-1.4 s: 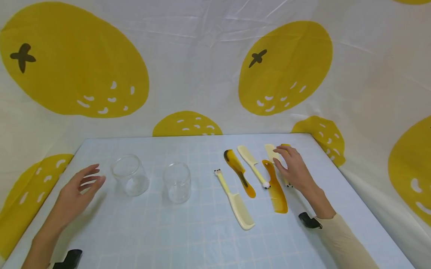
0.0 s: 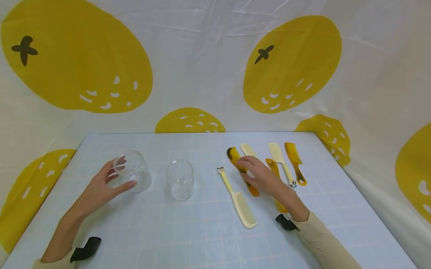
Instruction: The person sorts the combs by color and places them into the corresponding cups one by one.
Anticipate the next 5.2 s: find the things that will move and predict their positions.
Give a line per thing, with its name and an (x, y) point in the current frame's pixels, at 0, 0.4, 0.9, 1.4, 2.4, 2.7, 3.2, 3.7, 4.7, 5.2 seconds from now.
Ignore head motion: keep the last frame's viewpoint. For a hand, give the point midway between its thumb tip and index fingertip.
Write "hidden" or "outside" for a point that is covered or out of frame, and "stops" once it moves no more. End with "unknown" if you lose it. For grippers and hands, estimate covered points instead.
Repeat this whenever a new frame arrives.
cream comb with panda handle: (236, 197) (236, 197) (236, 197) (236, 197) (235, 198) (231, 200) stops
right hand: (238, 172) (232, 183) (232, 195) (238, 205) (233, 207) (229, 207) (225, 210) (228, 213) (229, 215) (223, 213)

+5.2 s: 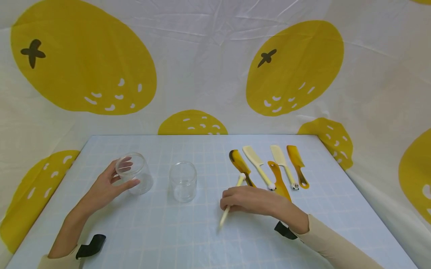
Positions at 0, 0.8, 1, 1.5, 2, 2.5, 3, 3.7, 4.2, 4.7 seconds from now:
cream comb with panda handle: (230, 202) (219, 191) (217, 191) (210, 190) (197, 187) (181, 172) (172, 148) (148, 143) (142, 148) (135, 158)
right hand: (226, 215) (218, 198) (217, 197) (211, 193) (199, 183) (188, 165) (183, 140) (157, 139) (146, 145) (135, 153)

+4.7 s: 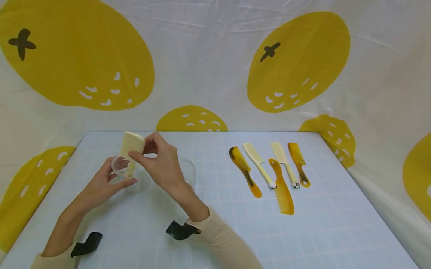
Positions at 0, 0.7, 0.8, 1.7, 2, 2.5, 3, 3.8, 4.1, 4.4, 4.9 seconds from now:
right hand: (132, 151) (128, 159) (129, 158) (143, 151) (153, 149) (179, 141) (205, 136) (235, 137) (243, 138) (249, 141) (251, 148)

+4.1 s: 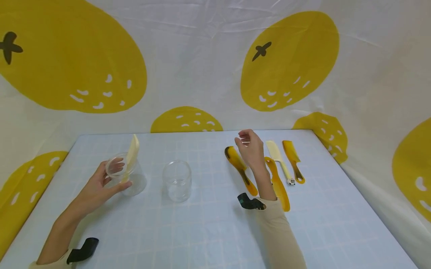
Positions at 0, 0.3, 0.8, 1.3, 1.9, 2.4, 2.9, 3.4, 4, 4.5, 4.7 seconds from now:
cream comb with panda handle: (253, 163) (253, 163) (253, 163) (249, 155) (250, 155) (250, 152) (253, 148) (252, 142) (243, 141) (230, 148) (225, 149)
right hand: (237, 137) (244, 140) (246, 147) (247, 153) (248, 152) (251, 149) (250, 139) (251, 131) (244, 130) (230, 137) (225, 139)

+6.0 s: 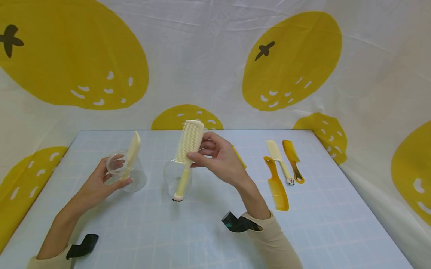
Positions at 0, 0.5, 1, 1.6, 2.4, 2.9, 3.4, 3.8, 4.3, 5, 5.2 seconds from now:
cream comb with panda handle: (188, 161) (173, 150) (157, 142) (139, 139) (131, 142) (126, 141) (119, 146) (117, 151) (116, 157) (122, 158) (122, 159)
right hand: (189, 151) (178, 142) (161, 136) (142, 135) (132, 138) (123, 134) (114, 138) (112, 145) (113, 158) (128, 155) (134, 153)

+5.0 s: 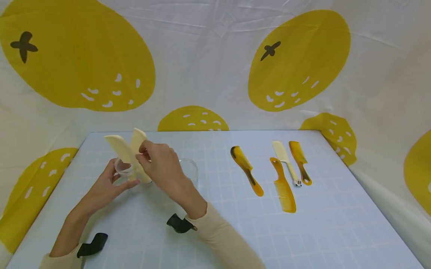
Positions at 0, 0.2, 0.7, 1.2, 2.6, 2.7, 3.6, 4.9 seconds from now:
right hand: (135, 156) (141, 154) (160, 148) (182, 140) (255, 130) (258, 131) (279, 141) (287, 151)

